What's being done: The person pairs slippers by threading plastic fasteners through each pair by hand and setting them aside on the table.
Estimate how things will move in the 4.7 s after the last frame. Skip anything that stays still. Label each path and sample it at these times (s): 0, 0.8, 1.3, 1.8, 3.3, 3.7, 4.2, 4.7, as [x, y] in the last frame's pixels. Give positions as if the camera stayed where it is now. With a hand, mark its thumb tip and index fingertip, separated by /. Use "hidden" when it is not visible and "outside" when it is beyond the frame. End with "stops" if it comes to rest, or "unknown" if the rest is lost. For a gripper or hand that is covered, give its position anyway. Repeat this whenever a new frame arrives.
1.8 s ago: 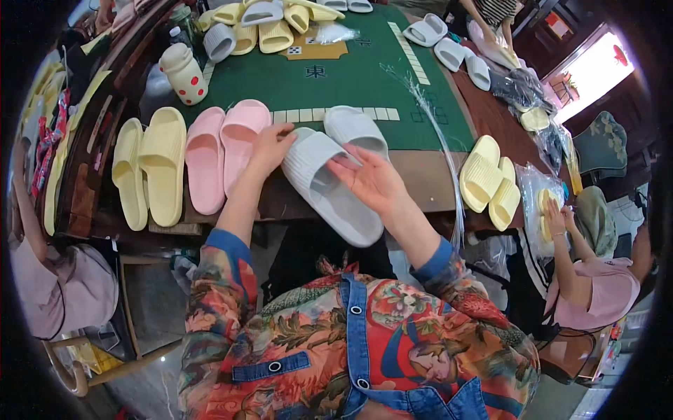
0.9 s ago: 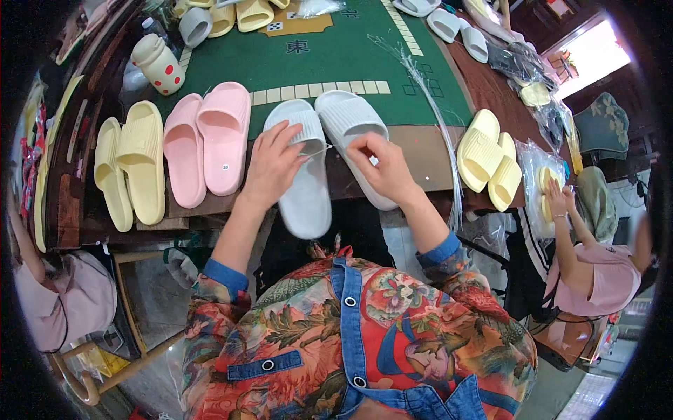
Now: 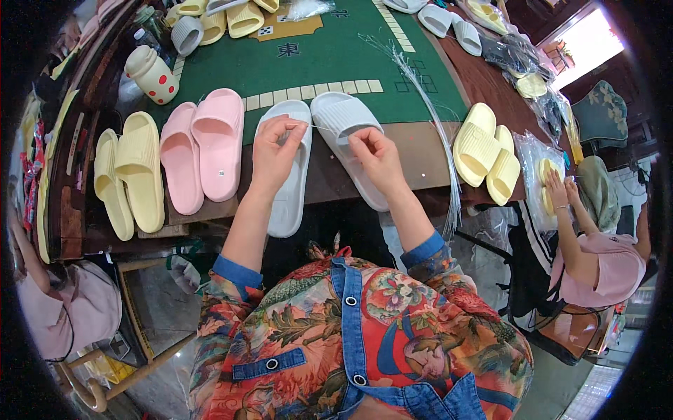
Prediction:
grey slipper: [284, 170] [290, 161] [288, 162] [277, 166] [163, 130] stops
grey slipper: [352, 147] [339, 151] [341, 150] [333, 164] [217, 128] stops
yellow slipper: hidden hidden [475, 90] [475, 90] [475, 90] [474, 93] [447, 33] [327, 189]
yellow slipper: hidden hidden [500, 110] [500, 110] [504, 99] [498, 102] [474, 62] [355, 96]
left hand: [302, 129]/[301, 127] [282, 143]/[267, 123] [283, 163]/[280, 153] [318, 152]/[298, 139] [242, 137]/[235, 128] [335, 177]/[333, 165] [339, 176]/[333, 154] [278, 174]/[277, 130]
right hand: [354, 138]/[353, 142] [350, 132]/[364, 109] [314, 152]/[326, 130] [333, 170]/[332, 155] [498, 105]/[504, 102] [477, 93]/[490, 86] [455, 51]/[465, 56] [376, 134]/[357, 140]

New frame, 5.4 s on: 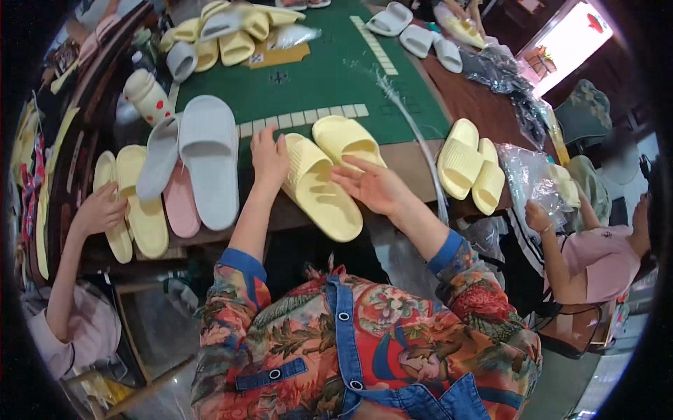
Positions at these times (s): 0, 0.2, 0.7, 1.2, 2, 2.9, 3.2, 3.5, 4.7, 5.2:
yellow slipper: [319, 187] [322, 190] [327, 200] [324, 202] [288, 192] [290, 196] [291, 196] [288, 195] [287, 176] [292, 172]
yellow slipper: [350, 149] [354, 162] [366, 167] [362, 181] [346, 193] [343, 192] [345, 191] [340, 193] [331, 197] [333, 193]
left hand: [283, 138]/[277, 129] [296, 149]/[295, 140] [349, 155]/[340, 133] [315, 130]/[321, 125] [295, 125]/[299, 121] [284, 132]/[286, 136] [283, 133]/[285, 137] [288, 138]/[290, 141] [324, 176]/[297, 162] [315, 172]/[305, 155]
right hand: [358, 159]/[342, 159] [376, 163]/[364, 161] [362, 164]/[368, 162] [316, 116]/[316, 119] [306, 142]/[311, 143] [301, 136]/[303, 140] [302, 136]/[304, 140] [300, 139]/[303, 139] [338, 115]/[334, 119] [358, 132]/[358, 134]

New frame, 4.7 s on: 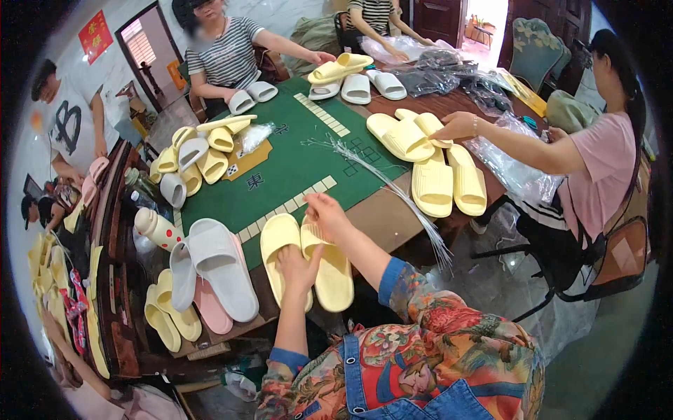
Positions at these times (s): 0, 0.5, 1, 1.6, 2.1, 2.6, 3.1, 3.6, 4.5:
yellow slipper: [286, 260] [291, 255] [257, 251] [144, 295] [146, 322] [153, 310] [163, 318] stops
yellow slipper: [327, 265] [332, 260] [316, 255] [163, 295] [168, 310] [174, 302] stops
yellow slipper: [400, 138] [400, 138] [400, 138] [400, 138] [400, 138] [400, 138] [402, 138] [405, 133] [309, 284]
yellow slipper: [426, 127] [426, 127] [426, 127] [426, 127] [426, 127] [426, 127] [431, 133] [429, 128] [333, 233]
left hand: [320, 249]/[295, 245] [313, 247]/[299, 237] [285, 260]/[271, 250] [147, 289]/[145, 295] [157, 305]/[157, 314] [160, 320]/[151, 319] [315, 295]/[313, 290] [317, 286]/[315, 283] [274, 250]/[276, 246]
right hand: [309, 194]/[308, 198] [334, 200]/[337, 201] [343, 193]/[340, 199] [336, 200]/[337, 205] [323, 204]/[327, 206] [396, 137]/[398, 133] [403, 141]/[408, 121] [401, 136]/[407, 117] [325, 230]/[342, 239]

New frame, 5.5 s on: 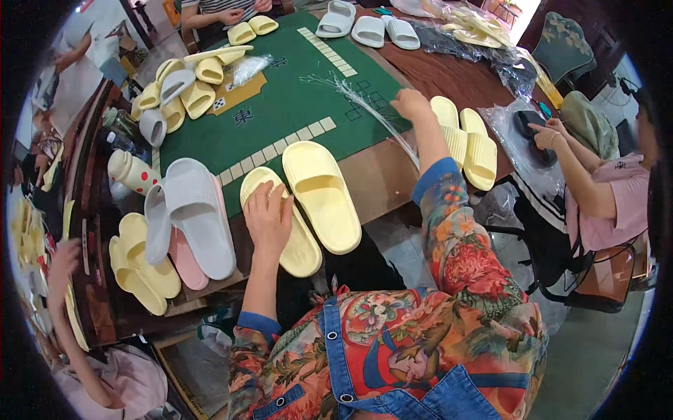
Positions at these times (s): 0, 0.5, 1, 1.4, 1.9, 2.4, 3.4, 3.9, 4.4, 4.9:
bundle of clear plastic fasteners: [391, 128] [391, 128] [396, 153] [382, 158] [378, 158] [378, 160] [371, 167] [372, 154] [386, 148] [389, 147]
left hand: [289, 199]/[283, 186] [323, 190]/[319, 176] [382, 164]/[378, 160] [375, 141]/[374, 152] [373, 144]/[375, 151] [368, 142]/[366, 148] [344, 135]/[354, 142] [365, 137]/[367, 141] [348, 134]/[356, 135] [302, 110]/[307, 117]
right hand: [393, 102]/[400, 100] [397, 105]/[398, 106] [383, 130]/[387, 128] [379, 153]/[380, 152] [378, 132]/[381, 134] [398, 129]/[394, 131] [419, 166]/[414, 167] [402, 151]/[407, 134] [379, 146]/[377, 147] [379, 141]/[374, 149]

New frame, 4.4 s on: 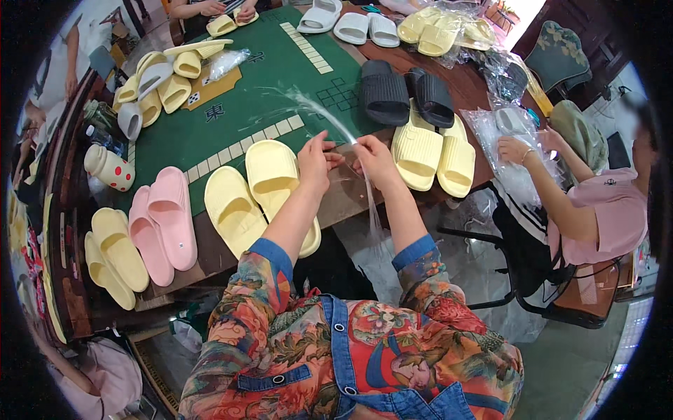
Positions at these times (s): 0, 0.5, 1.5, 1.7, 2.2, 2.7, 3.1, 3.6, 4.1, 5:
bundle of clear plastic fasteners: [356, 149] [360, 149] [347, 149] [356, 143] [349, 133] stops
single clear plastic fastener: hidden hidden [294, 121] [230, 124] [271, 194] [316, 261] [290, 216] [299, 207] [270, 171] [265, 165]
left hand: [320, 133]/[328, 135] [269, 108]/[274, 115] [276, 110]/[280, 114] [147, 131]/[152, 130] [195, 301]/[200, 302] [294, 305]/[299, 293] [246, 157]/[249, 153] [255, 150]/[260, 155] [261, 149]/[263, 158] [265, 151]/[264, 155]
right hand: [351, 147]/[350, 148] [351, 142]/[345, 149] [345, 151]/[339, 158] [348, 142]/[347, 147] [330, 156]/[320, 160] [334, 188]/[325, 197] [334, 247]/[323, 252] [324, 235]/[316, 235] [271, 180]/[267, 181] [268, 181]/[264, 183]

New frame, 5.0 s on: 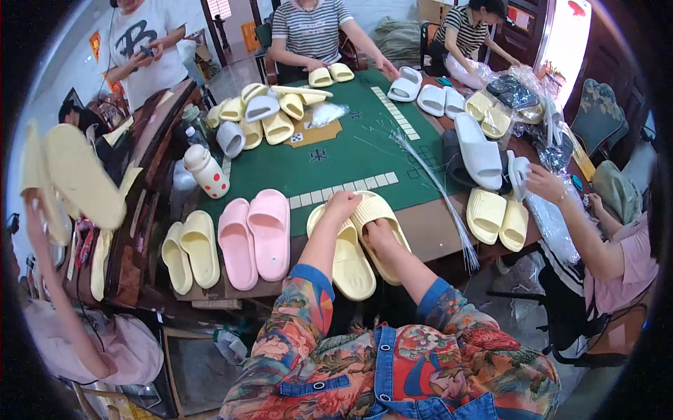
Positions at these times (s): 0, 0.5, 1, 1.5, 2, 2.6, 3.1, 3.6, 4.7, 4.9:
yellow slipper: [345, 255] [345, 255] [345, 255] [346, 252] [342, 258] [338, 259] [339, 269] [324, 251] [169, 256] [173, 253]
yellow slipper: [381, 235] [382, 236] [379, 232] [376, 233] [376, 233] [376, 233] [376, 233] [359, 234] [197, 244] [197, 240]
single clear plastic fastener: [361, 208] [362, 206] [291, 176] [338, 236] [328, 243] hidden hidden hidden hidden hidden
left hand: [361, 197]/[358, 201] [366, 194]/[356, 199] [301, 179]/[305, 184] [315, 225]/[317, 227] [323, 222]/[323, 225] [329, 216]/[318, 205] [331, 277]/[320, 269] [360, 242]/[338, 238] [187, 250]/[182, 250] [186, 245]/[178, 248]
right hand: [365, 221]/[361, 222] [368, 221]/[364, 219] [365, 220]/[363, 221] [372, 235]/[366, 236] [326, 247]/[327, 249] [364, 275]/[350, 273] [417, 223]/[405, 217] [414, 227]/[403, 223] [421, 220]/[413, 225] [416, 226]/[409, 229]

